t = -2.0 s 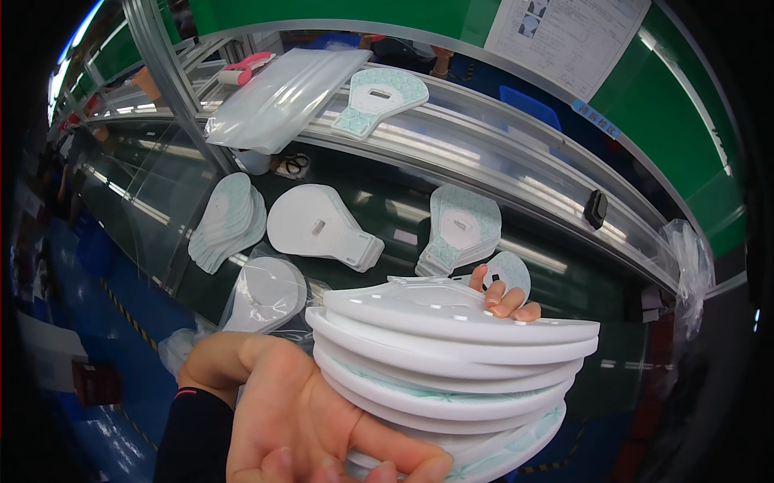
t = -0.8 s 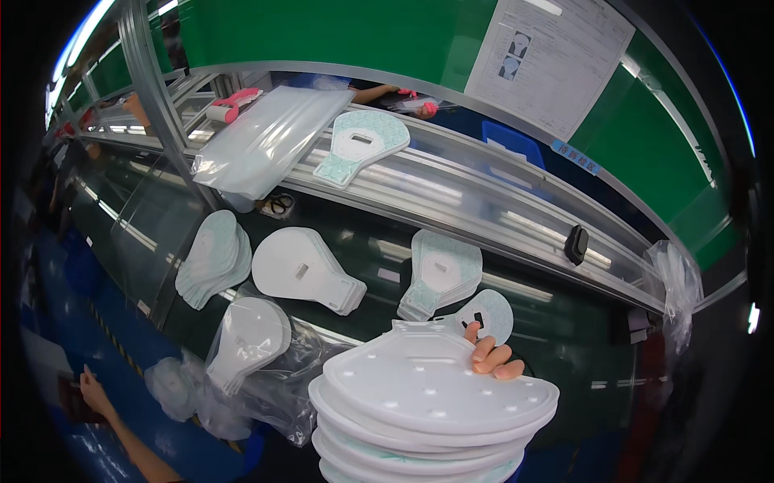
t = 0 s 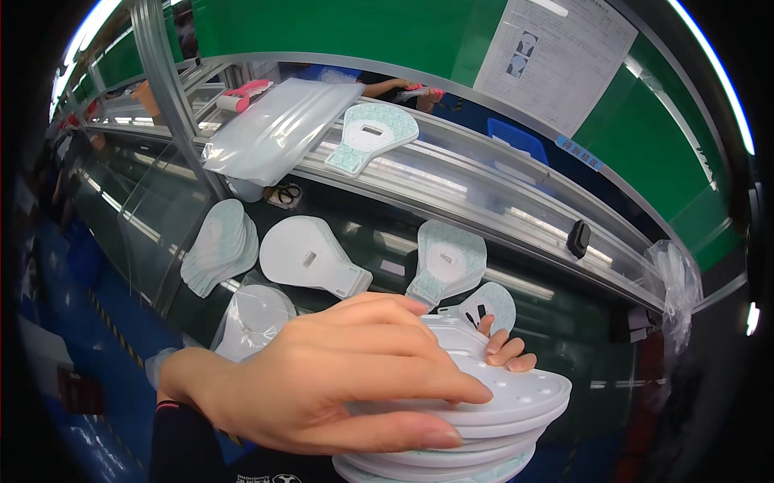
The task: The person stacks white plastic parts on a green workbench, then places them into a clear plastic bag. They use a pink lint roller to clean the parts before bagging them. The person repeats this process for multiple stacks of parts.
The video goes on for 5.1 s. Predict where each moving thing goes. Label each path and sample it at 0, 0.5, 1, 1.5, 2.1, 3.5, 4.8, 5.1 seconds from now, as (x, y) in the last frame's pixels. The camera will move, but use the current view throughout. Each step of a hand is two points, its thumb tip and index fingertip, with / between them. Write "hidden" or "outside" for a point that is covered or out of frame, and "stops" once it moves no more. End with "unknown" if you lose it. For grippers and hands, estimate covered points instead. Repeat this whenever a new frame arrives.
stack of white paddle-shaped plastic parts: (478, 392) (451, 409) (452, 401) (448, 396) (457, 385) (383, 345) (275, 348) (280, 345)
clear plastic bag: (254, 316) (254, 316) (254, 316) (254, 316) (254, 316) (207, 407) (186, 366) (233, 368)
left hand: (447, 428)/(465, 388) (411, 389)/(412, 380) (79, 279)/(85, 288) (97, 353)/(85, 355) (97, 346)/(77, 326) (271, 310)/(267, 311) (273, 408)/(262, 384) (305, 448)/(311, 431)
right hand: (512, 377)/(509, 369) (521, 386)/(510, 375) (523, 381)/(516, 370) (521, 368)/(509, 362) (534, 371)/(520, 360) (418, 378)/(446, 336) (287, 327)/(287, 324) (295, 331)/(291, 328)

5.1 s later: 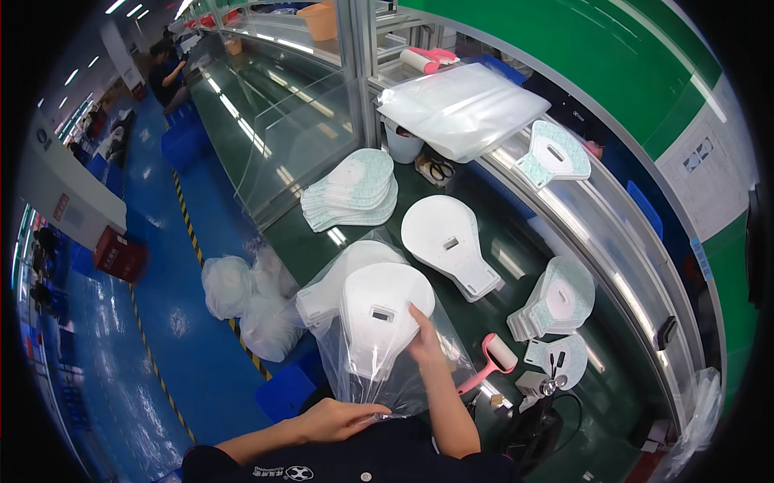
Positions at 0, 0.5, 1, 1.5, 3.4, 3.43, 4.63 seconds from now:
stack of white paddle-shaped plastic parts: (385, 312) (388, 304) (388, 295) (385, 302) (366, 283) (365, 284) (370, 289)
clear plastic bag: (381, 332) (379, 322) (385, 321) (388, 324) (385, 322) (386, 322) (380, 316)
stack of white paddle-shaped plastic parts: (336, 281) (336, 281) (344, 291) (346, 287) (345, 284) (345, 284) (363, 292)
left hand: (374, 424)/(391, 410) (411, 428)/(432, 413) (333, 290)/(330, 284) (338, 299)/(329, 285) (401, 438)/(414, 430) (400, 437)/(411, 429) (310, 298)/(326, 302)
right hand: (411, 305)/(402, 300) (416, 298)/(406, 295) (412, 289)/(403, 283) (394, 309)/(400, 298) (355, 306)/(344, 301) (353, 305)/(342, 301) (342, 316)/(347, 308)

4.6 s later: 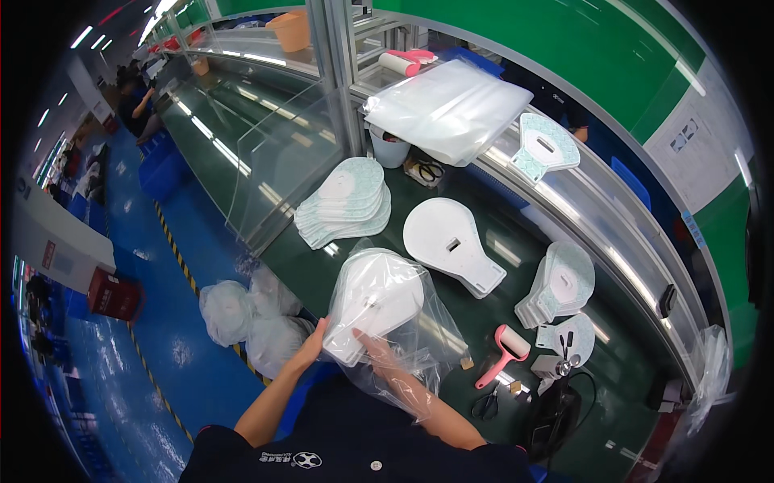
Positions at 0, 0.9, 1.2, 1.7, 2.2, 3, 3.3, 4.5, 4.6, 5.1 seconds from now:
stack of white paddle-shaped plastic parts: (376, 299) (371, 294) (369, 295) (370, 297) (370, 297) (370, 297) (370, 297) (362, 310) (363, 310) (369, 309)
clear plastic bag: (393, 326) (384, 323) (382, 330) (405, 331) (413, 340) (410, 354) (400, 344) (349, 316) (349, 311) (361, 309)
stack of white paddle-shaped plastic parts: (371, 304) (369, 302) (368, 302) (372, 307) (372, 307) (372, 307) (372, 307) (364, 319) stops
left hand: (320, 319)/(335, 319) (316, 318)/(316, 311) (351, 351)/(321, 311) (425, 419)/(442, 382) (418, 425)/(419, 397) (342, 412)/(339, 366) (358, 396)/(368, 369) (391, 303)/(385, 272) (386, 294)/(375, 266) (358, 274)/(350, 271)
right hand: (356, 332)/(358, 323) (338, 323)/(331, 329) (394, 326)/(385, 330) (488, 334)/(508, 302) (494, 317)/(495, 310) (500, 296)/(492, 295) (469, 314)/(476, 324) (419, 261)/(401, 254) (422, 260)/(403, 254) (403, 329)/(431, 318)

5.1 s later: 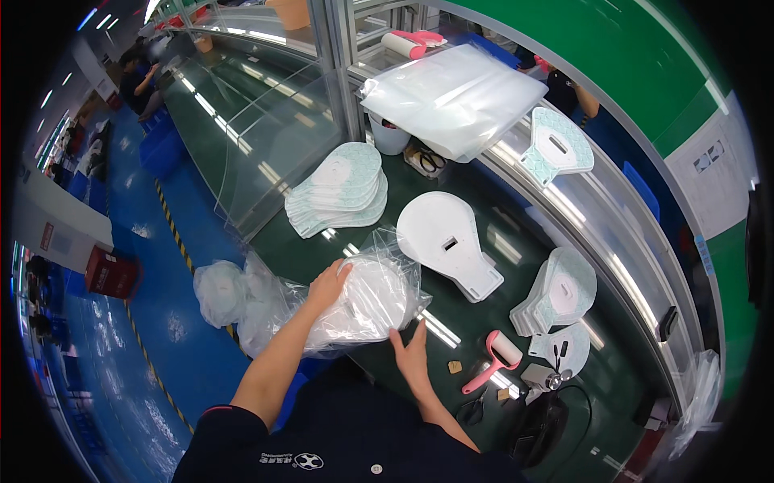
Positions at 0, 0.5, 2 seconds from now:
clear plastic bag: (348, 304) (363, 311) (362, 311)
left hand: (348, 267)/(341, 262) (339, 274)/(346, 291) (344, 286)/(354, 292)
right hand: (391, 329)/(422, 318) (395, 306)/(417, 302) (384, 329)/(399, 331)

